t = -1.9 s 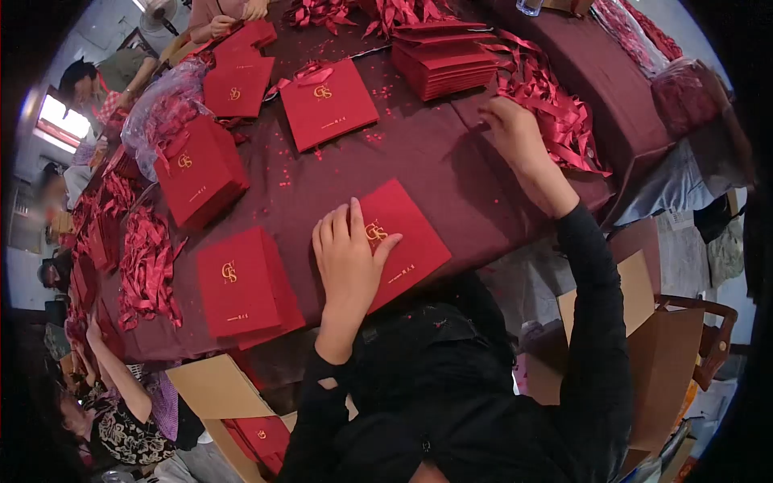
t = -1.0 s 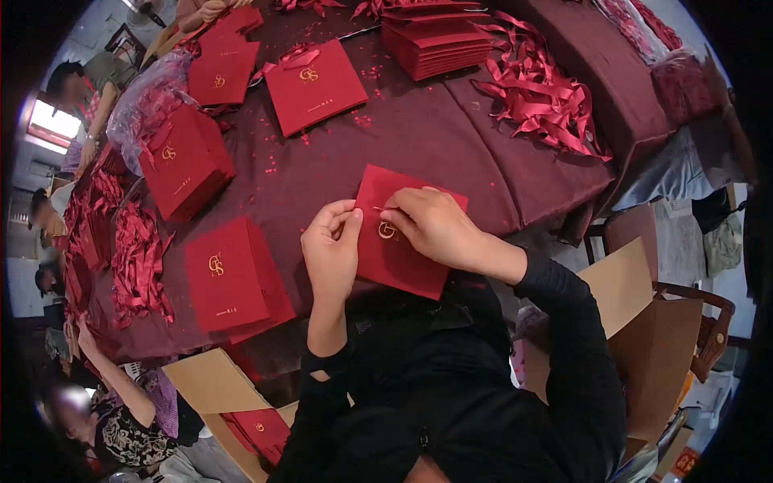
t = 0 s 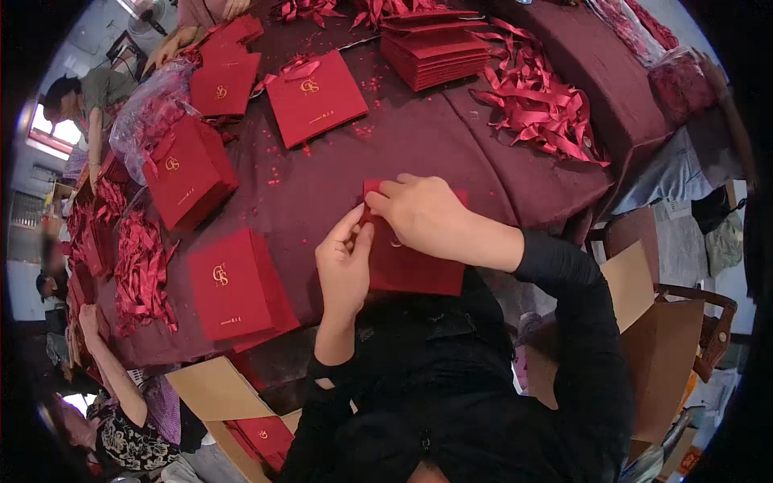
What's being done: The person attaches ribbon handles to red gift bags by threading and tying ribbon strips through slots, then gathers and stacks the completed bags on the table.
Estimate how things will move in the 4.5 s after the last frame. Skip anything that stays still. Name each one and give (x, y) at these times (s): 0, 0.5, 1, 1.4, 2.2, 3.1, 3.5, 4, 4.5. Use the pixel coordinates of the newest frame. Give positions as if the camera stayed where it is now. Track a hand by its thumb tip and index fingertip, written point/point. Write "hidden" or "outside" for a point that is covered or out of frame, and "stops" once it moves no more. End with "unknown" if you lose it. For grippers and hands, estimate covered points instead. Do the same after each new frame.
red gift bag with gold logo: (413, 244) (428, 247) (416, 249) (410, 246) (412, 223) (418, 218) (422, 220) (425, 220) (420, 225)
red satin ribbon: (399, 209) (405, 204) (382, 215) (382, 215) (432, 247) (433, 203) (437, 198) (441, 187) (440, 231)
left hand: (366, 224)/(364, 204) (374, 224)/(382, 211) (331, 213)/(341, 215) (350, 249)/(327, 231) (365, 247)/(351, 234) (371, 255)/(361, 242) (374, 257)/(364, 243) (389, 268)/(389, 250) (382, 273)/(384, 266)
right hand: (390, 221)/(385, 208) (401, 215)/(409, 208) (406, 220)/(414, 214) (397, 222)/(405, 219) (456, 321)/(446, 328) (392, 256)/(387, 242) (394, 254)/(392, 245) (410, 252)/(413, 240) (411, 278)/(418, 239)

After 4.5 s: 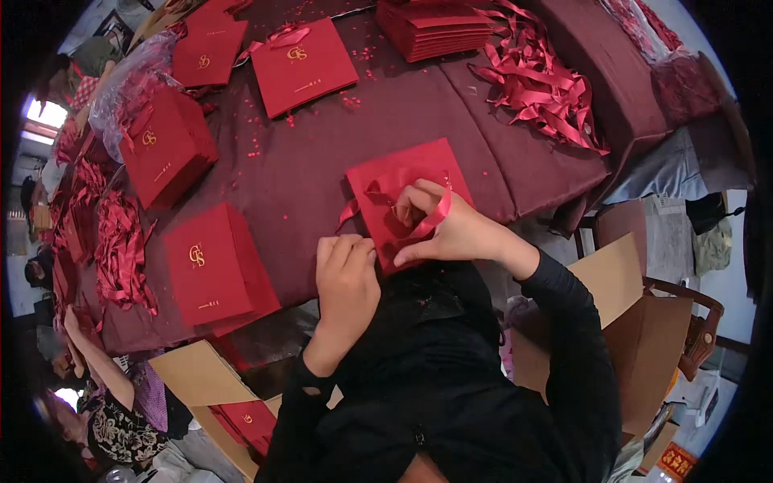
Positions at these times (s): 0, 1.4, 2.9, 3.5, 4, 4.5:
red gift bag with gold logo: (411, 203) (430, 187) (400, 201) (404, 210) stops
red satin ribbon: (432, 210) (409, 198) (298, 175) (307, 189) (308, 194) (311, 196)
red satin ribbon: hidden hidden hidden (543, 236) (375, 181) hidden
left hand: (369, 253)/(371, 245) (353, 235)/(359, 220) (383, 189)/(345, 160) (355, 189)/(349, 176) (356, 195)/(354, 179) (359, 198)/(353, 178)
right hand: (400, 259)/(408, 218) (424, 235)/(434, 195) (503, 35)/(492, 29) (635, 105)/(590, 35) (375, 188)/(379, 182) (371, 188)/(377, 180)

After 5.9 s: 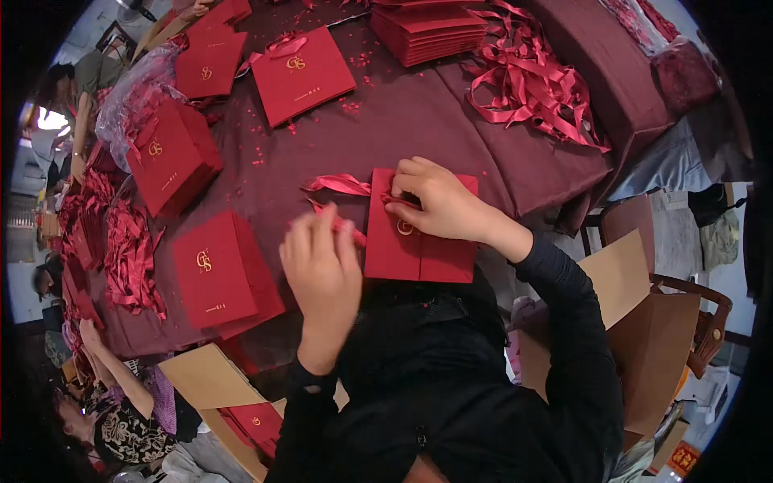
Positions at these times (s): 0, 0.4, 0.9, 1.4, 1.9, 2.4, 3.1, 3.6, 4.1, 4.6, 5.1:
red gift bag with gold logo: (422, 228) (419, 208) (417, 205) (417, 206) (417, 207) (433, 200) (438, 191) (441, 187) (441, 188) (440, 189) (390, 111)
red satin ribbon: (342, 205) (333, 197) (333, 204) (331, 209) (330, 210) (353, 221) (360, 220) (369, 193) (366, 195) (353, 213) (277, 149)
red satin ribbon: (389, 199) (410, 227) (438, 197) (426, 197) (421, 198) (441, 183) (402, 206) (411, 201) (413, 201) (407, 205) (332, 87)
left hand: (349, 226)/(332, 208) (379, 239)/(356, 216) (371, 239)/(361, 235) (365, 241)/(359, 230) (366, 242)/(363, 230) (393, 256)/(395, 236) (337, 243)/(334, 238) (351, 220)/(350, 213) (341, 222)/(342, 215) (320, 248)/(321, 241) (270, 270)/(253, 254)
right hand: (394, 209)/(403, 199) (428, 270)/(430, 257) (420, 219)/(409, 238) (390, 236)/(392, 233) (385, 242)/(387, 237) (409, 238)/(417, 228) (402, 240)/(430, 214) (421, 223)/(437, 208) (427, 214)/(438, 208) (425, 229)/(435, 203) (392, 78)/(400, 43)

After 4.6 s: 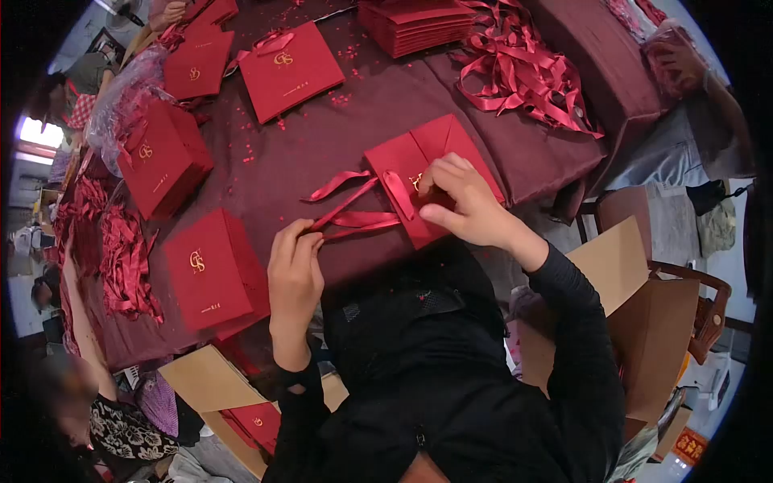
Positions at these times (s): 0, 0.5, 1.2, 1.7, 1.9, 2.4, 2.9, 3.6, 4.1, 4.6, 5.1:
red gift bag with gold logo: (432, 179) (371, 97) (284, 66) stops
red gift bag with gold logo: (208, 269) (208, 269) (207, 271) (221, 269) (292, 249) (361, 215) (377, 232) (379, 228) (383, 226) (395, 224) (396, 224)
red satin ribbon: (344, 205) (264, 142) hidden hidden hidden hidden hidden hidden hidden hidden hidden
red satin ribbon: (399, 196) (315, 76) (269, 34) stops
red satin ribbon: hidden hidden hidden hidden hidden hidden hidden (532, 146) (508, 164) (487, 217) (487, 217)
red satin ribbon: hidden hidden hidden hidden hidden (447, 111) (444, 85) stops
left hand: (312, 243)/(313, 235) (261, 266)/(243, 250) (248, 296)/(215, 274) (267, 304)/(237, 273) (335, 290)/(327, 267) (371, 213)/(334, 171) (364, 203)/(326, 186) (327, 198)/(331, 188) (328, 198)/(330, 189) (350, 198)/(343, 189) (349, 198)/(342, 184)
right hand: (417, 219)/(427, 193) (377, 66)/(384, 31) (301, 33)/(315, 24) (320, 54)/(336, 38) (446, 85)/(464, 76) (490, 185)/(475, 175) (447, 104)/(477, 96) (447, 168)/(424, 144) (410, 138)/(402, 130) (367, 207)/(369, 189) (360, 201)/(370, 199)

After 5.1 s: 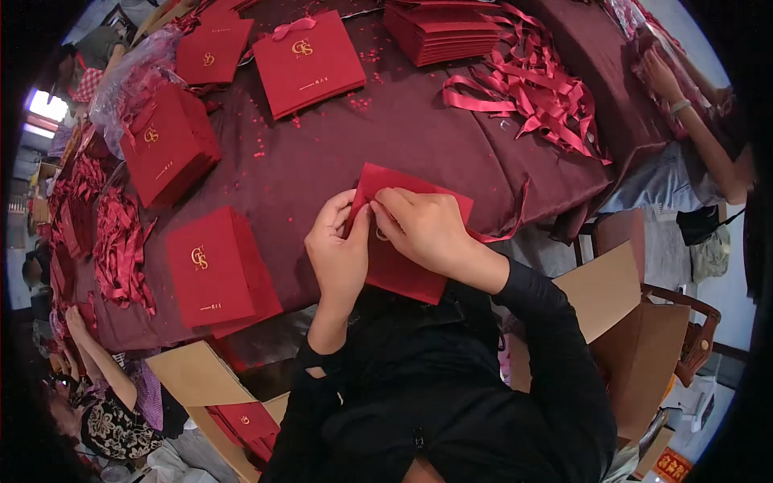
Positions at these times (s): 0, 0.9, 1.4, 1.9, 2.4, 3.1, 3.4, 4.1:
red gift bag with gold logo: (408, 235) (407, 238) (420, 236) (419, 236) (410, 237) (406, 231) (400, 220) (397, 200)
red satin ribbon: (501, 237) (499, 233) (527, 220) (392, 201) (371, 210) (381, 200) (410, 234) (416, 170)
left hand: (364, 206)/(358, 190) (364, 207)/(357, 191) (361, 218)/(366, 194) (354, 209)/(362, 192) (286, 203)/(291, 197) (368, 243)/(346, 223) (359, 241)/(341, 239) (352, 234)/(353, 227)
right hand: (378, 210)/(387, 209) (374, 198)/(386, 203) (391, 208)/(394, 200) (394, 207)/(407, 198) (394, 222)/(408, 212) (403, 216)/(418, 205) (437, 281)/(451, 261) (396, 236)/(384, 227)

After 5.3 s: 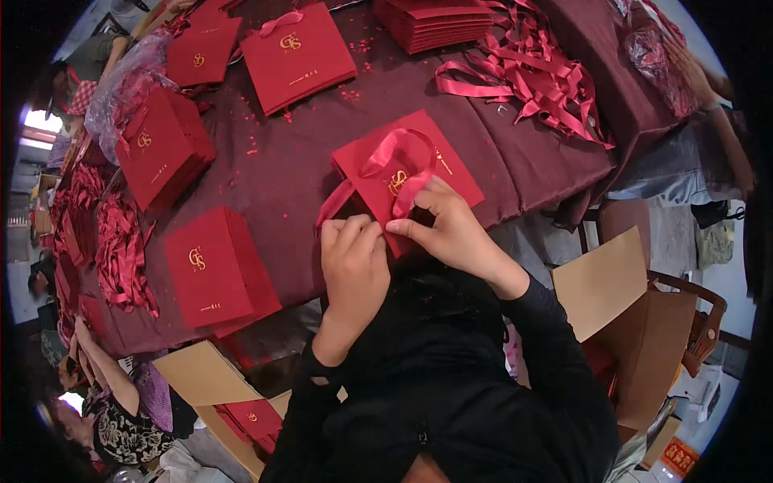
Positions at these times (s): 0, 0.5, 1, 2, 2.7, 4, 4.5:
red gift bag with gold logo: (408, 181) (414, 179) (415, 179) (427, 172) (422, 172) (371, 200) (382, 220)
red satin ribbon: (399, 141) (388, 155) (386, 147) (392, 192) (382, 200) (260, 224) (278, 266)
red satin ribbon: (461, 87) (461, 87) (461, 87) (461, 87) (461, 87) (457, 84) (369, 177)
left hand: (379, 238)/(381, 226) (381, 240)/(377, 228) (389, 235)/(388, 225) (301, 277)/(297, 271) (297, 220)/(296, 215) (353, 191)/(328, 161) (348, 196)/(317, 176)
right hand: (390, 232)/(407, 214) (401, 211)/(417, 205) (398, 205)/(415, 201) (410, 184)/(428, 181) (401, 193)/(407, 187) (485, 73)/(486, 72) (388, 155)/(360, 142)

